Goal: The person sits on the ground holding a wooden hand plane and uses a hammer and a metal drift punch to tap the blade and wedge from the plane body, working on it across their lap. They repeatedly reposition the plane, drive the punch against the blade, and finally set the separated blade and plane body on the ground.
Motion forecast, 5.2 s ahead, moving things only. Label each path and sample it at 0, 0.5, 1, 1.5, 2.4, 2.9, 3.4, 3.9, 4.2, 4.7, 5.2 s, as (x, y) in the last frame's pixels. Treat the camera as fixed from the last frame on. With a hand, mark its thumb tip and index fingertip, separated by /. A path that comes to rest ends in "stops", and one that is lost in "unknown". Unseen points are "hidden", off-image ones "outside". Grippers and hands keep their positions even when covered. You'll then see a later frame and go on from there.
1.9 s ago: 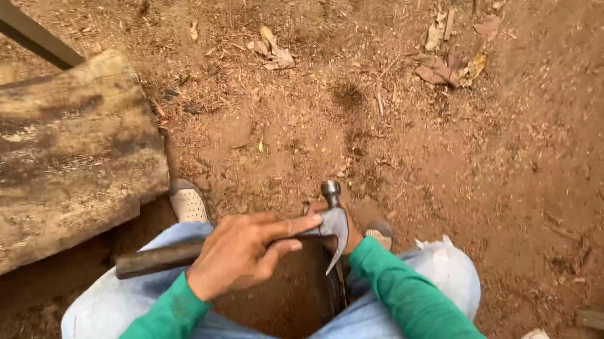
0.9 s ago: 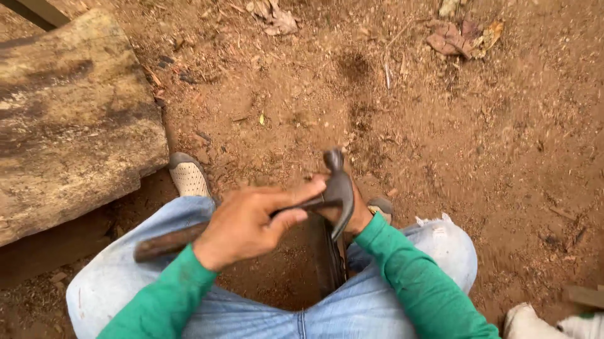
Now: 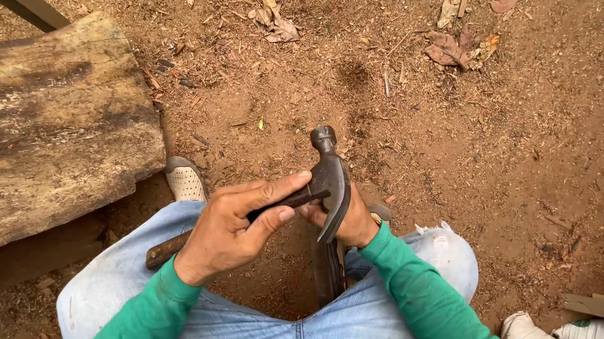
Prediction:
claw hammer with dark wooden handle: (269, 211) (266, 196) (273, 205) (260, 221) (273, 223) (263, 215) (277, 230) (272, 217) (267, 228) (267, 204) (291, 217)
narrow chisel with round wooden handle: hidden (339, 196) hidden hidden hidden (344, 202) (346, 210) (348, 217) (343, 218) (334, 221) (327, 189)
left hand: (289, 214)/(302, 173) (278, 200)/(286, 164) (292, 207)/(306, 173) (301, 226)/(326, 190) (300, 237)/(323, 205) (286, 218)/(299, 180) (305, 251)/(330, 220) (294, 221)/(308, 184) (309, 247)/(337, 222) (299, 203)/(299, 169) (323, 196)/(323, 187)
right hand: (301, 211)/(307, 197) (311, 203)/(313, 202) (302, 197)/(312, 181) (309, 212)/(311, 207) (308, 226)/(307, 220) (315, 208)/(318, 209) (306, 226)/(315, 226) (320, 223)/(322, 219) (354, 201)/(332, 224) (310, 216)/(320, 219) (302, 267)/(313, 224)

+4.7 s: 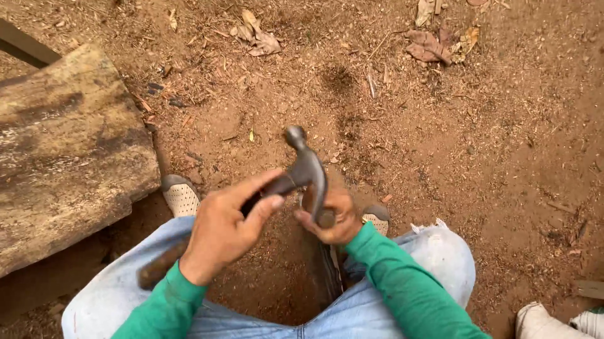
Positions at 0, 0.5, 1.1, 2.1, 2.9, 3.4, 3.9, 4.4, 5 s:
claw hammer with dark wooden handle: (250, 204) (279, 217) (236, 188) (242, 167) (268, 186) (275, 189) (277, 192) (278, 190) (280, 187)
narrow chisel with round wooden handle: (324, 218) (310, 186) (253, 163) (263, 155) (286, 171) (294, 173) stops
dark slotted wooden piece (plane body): (328, 264) (328, 264) (329, 250) (347, 158) (351, 168) (354, 167) (355, 170) (352, 168) (349, 175)
left hand: (280, 201)/(279, 169) (306, 193)/(308, 184) (250, 161)/(243, 160) (262, 151)/(256, 147) (284, 165)/(285, 159) (291, 167)/(291, 160) (293, 169)/(292, 162) stops
right hand: (300, 215)/(310, 217) (293, 265)/(299, 221) (326, 292)/(358, 271) (363, 154)/(334, 169) (373, 157)/(340, 177) (371, 155)/(342, 171) (372, 157)/(344, 174) (374, 154)/(342, 174) (368, 160)/(337, 180)

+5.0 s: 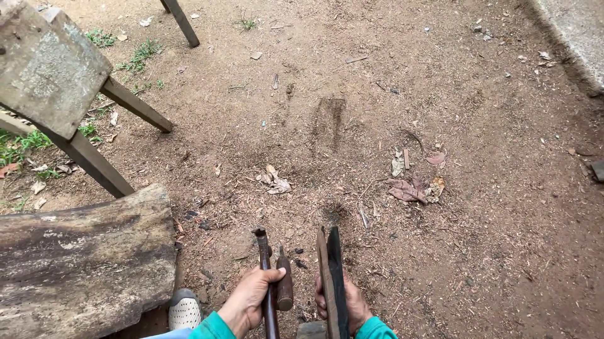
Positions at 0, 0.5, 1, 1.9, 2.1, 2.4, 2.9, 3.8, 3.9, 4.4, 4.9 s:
claw hammer with dark wooden handle: (268, 288) (268, 293) (265, 294) (270, 303) (273, 301) (274, 299) (276, 300) (274, 302) (272, 304) (276, 307) (278, 304)
narrow chisel with round wooden handle: (284, 279) (283, 280) (281, 283) (289, 284) (291, 282) (293, 280) (294, 281) (293, 281) (290, 280) (295, 281) (296, 283)
dark slotted wooden piece (plane body): (332, 285) (328, 299) (330, 280) (360, 285) (363, 281) (370, 288) (367, 283) (344, 278) (346, 277) (338, 271) (337, 269)
left hand: (281, 270)/(280, 271) (280, 271)/(278, 271) (281, 273)/(277, 275) (287, 273)/(291, 274) (291, 272)/(293, 276) (290, 273)/(293, 272) (291, 273)/(292, 272) (290, 274)/(288, 274) (289, 272)/(287, 273) (292, 272)/(292, 272) (295, 272)/(294, 273)
right hand: (342, 266)/(318, 286) (341, 261)/(319, 281) (346, 255)/(323, 277) (381, 244)/(349, 262) (384, 243)/(351, 260) (381, 252)/(357, 261) (374, 255)/(353, 262) (344, 266)/(343, 246) (350, 266)/(335, 248) (334, 253)/(345, 237) (333, 252)/(340, 237)

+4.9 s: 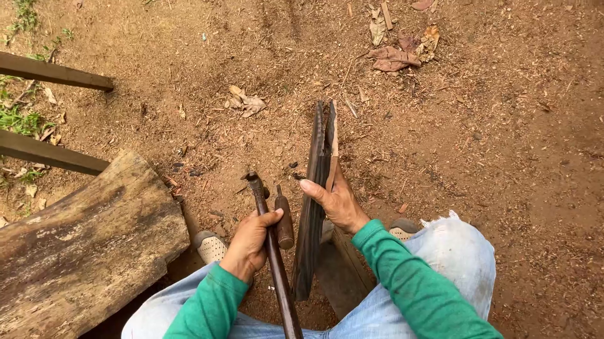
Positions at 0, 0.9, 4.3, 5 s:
claw hammer with dark wooden handle: (271, 245) (240, 245) (223, 223) (225, 243)
narrow chisel with round wooden handle: (283, 218) (250, 206) (222, 193) (236, 220)
dark slotted wooden piece (plane body): (316, 198) (368, 180) hidden (340, 226)
left hand: (278, 210)/(278, 209) (243, 200)/(251, 201) (222, 198)/(215, 194) (234, 224)/(229, 224)
right hand: (304, 184)/(313, 159) (421, 144)/(402, 132) unknown

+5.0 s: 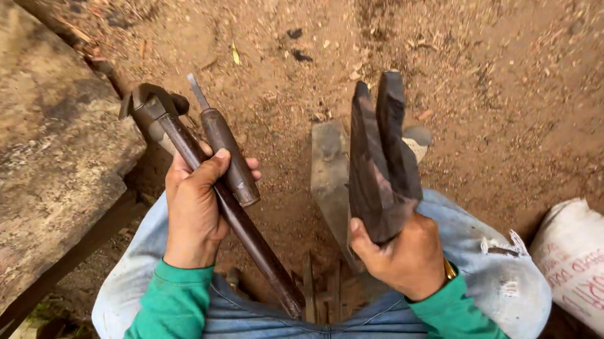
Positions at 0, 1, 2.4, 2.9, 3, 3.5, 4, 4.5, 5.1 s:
claw hammer with dark wooden handle: (210, 186) (252, 191) hidden hidden hidden (241, 132) (294, 225) (294, 207) (288, 205)
narrow chisel with round wooden handle: (225, 146) (262, 157) hidden hidden hidden (257, 104) (460, 213) (449, 251) (443, 247)
dark slotted wooden piece (plane body): (382, 165) (338, 206) hidden hidden hidden (414, 264) stops
left hand: (223, 154)/(212, 152) (259, 161)/(251, 159) unknown
right hand: (353, 223)/(373, 180) (348, 243)/(373, 219) unknown

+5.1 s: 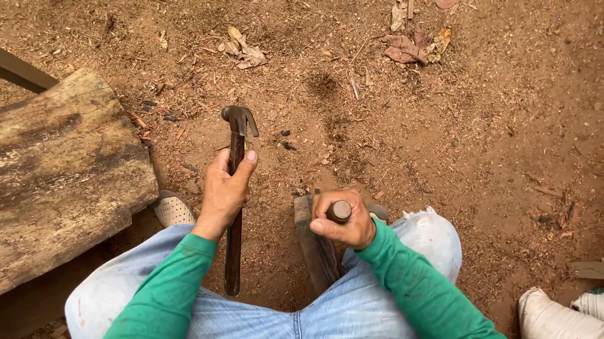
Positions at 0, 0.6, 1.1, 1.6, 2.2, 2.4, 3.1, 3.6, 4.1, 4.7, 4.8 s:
claw hammer with dark wooden handle: (235, 193) (236, 193) (244, 177) (267, 259) (245, 276) (192, 294) (138, 313) (139, 308) (136, 306) stops
narrow chisel with round wooden handle: (337, 214) (332, 209) (333, 221) (339, 219) (346, 217) (348, 220) (339, 226) stops
left hand: (254, 155)/(248, 164) (255, 156)/(248, 167) (268, 171)/(255, 169) (298, 276)/(287, 244) (275, 283)/(269, 250) (233, 293)/(219, 262) (151, 315)/(127, 296) (152, 313)/(129, 290) stops
right hand: (313, 224)/(325, 225) (309, 217)/(318, 219) (307, 236)/(317, 230) (316, 254)/(319, 242) (325, 234)/(337, 230) (325, 238)/(339, 234) (320, 246)/(334, 238) stops

